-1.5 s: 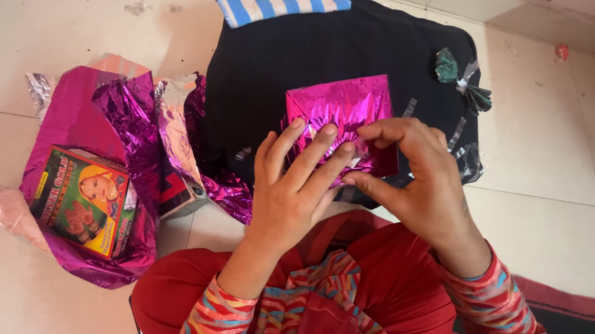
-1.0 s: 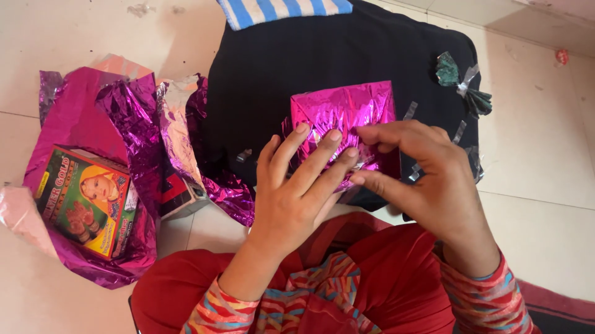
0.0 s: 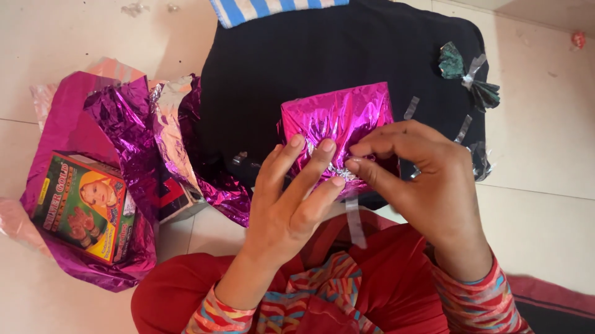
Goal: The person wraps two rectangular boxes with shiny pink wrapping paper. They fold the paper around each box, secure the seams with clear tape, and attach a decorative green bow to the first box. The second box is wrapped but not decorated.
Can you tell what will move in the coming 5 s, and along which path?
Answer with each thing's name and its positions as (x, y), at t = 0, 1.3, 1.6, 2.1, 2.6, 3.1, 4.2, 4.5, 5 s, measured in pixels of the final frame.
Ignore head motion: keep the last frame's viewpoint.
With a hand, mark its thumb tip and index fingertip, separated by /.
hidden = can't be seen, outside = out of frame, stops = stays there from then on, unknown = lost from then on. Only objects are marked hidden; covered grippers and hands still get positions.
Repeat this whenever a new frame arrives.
box wrapped in shiny pink paper: (338, 128) (340, 127) (338, 122) (332, 120) (330, 129) (328, 126) (319, 139) (325, 147) (323, 142)
clear tape strip: (354, 213) (349, 182) (349, 178) (340, 170) (334, 180) (338, 178) hidden hidden hidden
left hand: (339, 181)/(333, 178) (319, 187)/(340, 153) (327, 199)/(338, 152) (327, 180)/(323, 143) (345, 189)/(319, 147) (338, 182)/(314, 146) (336, 206)/(278, 182) (335, 208)/(283, 165) (285, 211)/(213, 129)
right hand: (354, 164)/(360, 147) (349, 198)/(355, 141) (348, 186)/(355, 138) (336, 187)/(355, 144) (319, 209)/(349, 187) (345, 190)/(354, 181) (355, 203)/(357, 195) (344, 192)/(343, 181) (359, 191)/(363, 185)

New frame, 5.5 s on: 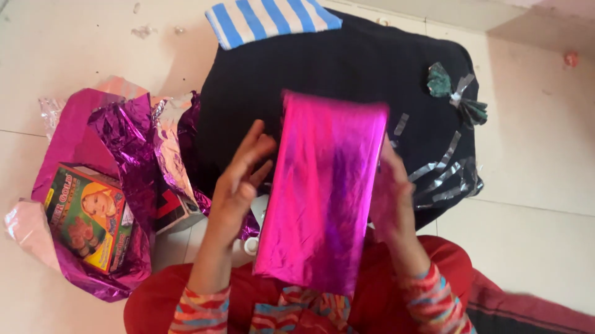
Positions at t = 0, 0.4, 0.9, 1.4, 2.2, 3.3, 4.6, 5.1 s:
box wrapped in shiny pink paper: (321, 190) (307, 273) (322, 253) (293, 152) (305, 136) (297, 129) (289, 139) (290, 143)
green bow: (456, 96) (456, 96) (456, 96) (456, 96) (456, 96) (383, 75) (262, 91) (263, 94)
left hand: (244, 191)/(263, 145) (343, 235)/(334, 178) (252, 164)/(260, 148) (310, 202)/(275, 142) (303, 198)/(253, 137) (291, 189)/(258, 134) stops
right hand: (409, 188)/(370, 157) (305, 204)/(315, 163) (326, 279)/(330, 222) (326, 218)/(344, 187) (347, 206)/(346, 172) (405, 81)/(379, 83) (274, 114)/(279, 93) (282, 97)/(274, 78)

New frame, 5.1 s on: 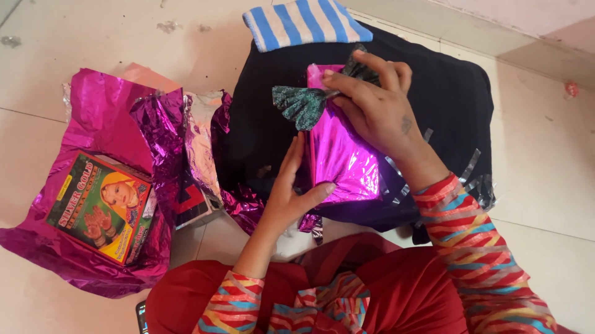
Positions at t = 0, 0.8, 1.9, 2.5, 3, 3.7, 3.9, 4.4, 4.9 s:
box wrapped in shiny pink paper: (342, 144) (329, 147) (329, 147) (329, 147) (335, 134) (330, 139) (338, 143) stops
left hand: (332, 187)/(301, 135) (292, 157)/(254, 116) (301, 82)/(301, 84) (233, 75)/(237, 60) (319, 175)/(285, 129) (325, 178)/(296, 137) (328, 177)/(300, 136) (325, 180)/(297, 138) (317, 179)/(303, 145)
right hand: (334, 100)/(330, 82) (322, 103)/(332, 86) (323, 115)/(324, 103) (323, 116)/(337, 110) (408, 135)/(412, 122) (348, 145)/(341, 118) (325, 98)/(317, 85) (320, 106)/(311, 82) (327, 240)/(385, 180)

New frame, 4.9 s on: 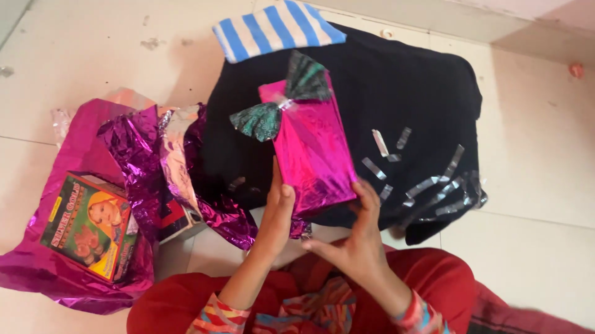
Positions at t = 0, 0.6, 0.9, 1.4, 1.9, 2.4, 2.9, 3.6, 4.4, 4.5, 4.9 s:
box wrapped in shiny pink paper: (310, 147) (426, 68) (437, 62) (428, 56) (423, 51) stops
green bow: (283, 102) (402, 22) (408, 25) (405, 36) (401, 14) stops
crumpled pink and silver foil sheet: (177, 165) (177, 165) (177, 165) (177, 165) (177, 165) (177, 165) (189, 168) (175, 168) (209, 134) (257, 114) (309, 136)
black and red box: (178, 219) (178, 219) (178, 219) (178, 219) (178, 219) (178, 219) (173, 207) (167, 194) (201, 169) (211, 161) (258, 127)
left hand: (288, 188)/(281, 154) (327, 144)/(319, 127) (329, 150)/(323, 133) (328, 152)/(320, 135) (330, 155)/(323, 136) (191, 189)/(127, 176) (203, 190)/(186, 181) (210, 212)/(147, 213) (222, 201)/(210, 173) (254, 174)/(261, 154) (312, 188)/(249, 153)
right hand: (308, 247)/(361, 183) (414, 123)/(472, 90) (449, 108)/(498, 61) (442, 95)/(479, 67) (439, 114)/(469, 92) (417, 119)/(433, 105) (402, 122)/(422, 105) (407, 126)/(423, 113) (407, 131)/(423, 111) (404, 131)/(422, 110) (404, 136)/(419, 112)

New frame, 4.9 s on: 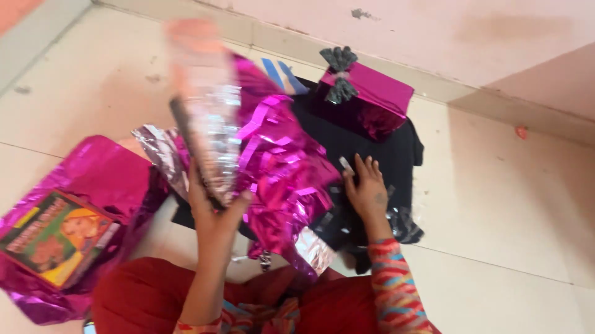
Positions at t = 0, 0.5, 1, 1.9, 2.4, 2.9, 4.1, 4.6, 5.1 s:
crumpled pink and silver foil sheet: (256, 162) (274, 156) (347, 130) (316, 171) (317, 177) (293, 175) (285, 175) (266, 165) (268, 167)
black and red box: (197, 148) (220, 148) (237, 148) (140, 195) stops
left hand: (248, 201)/(204, 170) (234, 179)/(250, 169) (208, 195)/(241, 189) (147, 227)/(121, 212) (250, 154)/(209, 119) (162, 146)/(160, 142) (296, 198)/(289, 170) (343, 203)/(335, 167) (314, 183)/(317, 181)
right hand: (345, 172)/(359, 154) (300, 216)/(335, 176) (352, 157)/(332, 141) (336, 202)/(371, 172) (353, 225)/(347, 225) (392, 236)/(391, 226) (381, 170)/(374, 167) (351, 175)/(342, 172) (340, 186)/(336, 184)

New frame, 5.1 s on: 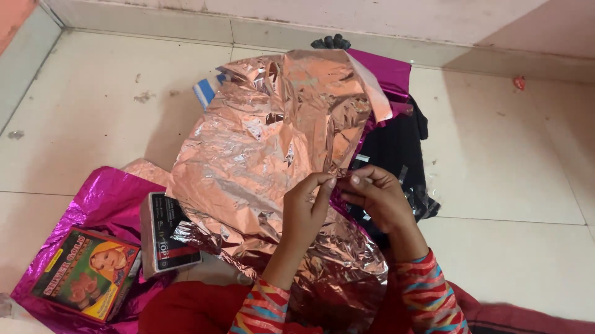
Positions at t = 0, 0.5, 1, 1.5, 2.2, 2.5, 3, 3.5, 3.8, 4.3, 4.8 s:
crumpled pink and silver foil sheet: (279, 172) (269, 174) (261, 175) (298, 177) (304, 182) (281, 188) (302, 188) (327, 213) (286, 207) (349, 141) (338, 143)
left hand: (331, 182)/(333, 178) (278, 174)/(285, 177) (265, 182)/(272, 181) (211, 197)/(181, 179) (191, 221)/(176, 200) (141, 248)/(140, 226) (161, 230)/(163, 189) (181, 245)/(179, 221) (191, 177)/(176, 155) (223, 130)/(204, 112) (216, 164)/(200, 145)
right hand: (357, 177)/(352, 176) (410, 145)/(409, 145) (387, 161)/(397, 148) (357, 209)/(388, 156) (382, 270)/(358, 248) (400, 219)/(389, 211) (420, 169)/(406, 164) (431, 175)/(416, 173) (418, 180)/(403, 182) (449, 178)/(429, 181) (470, 191)/(437, 185)

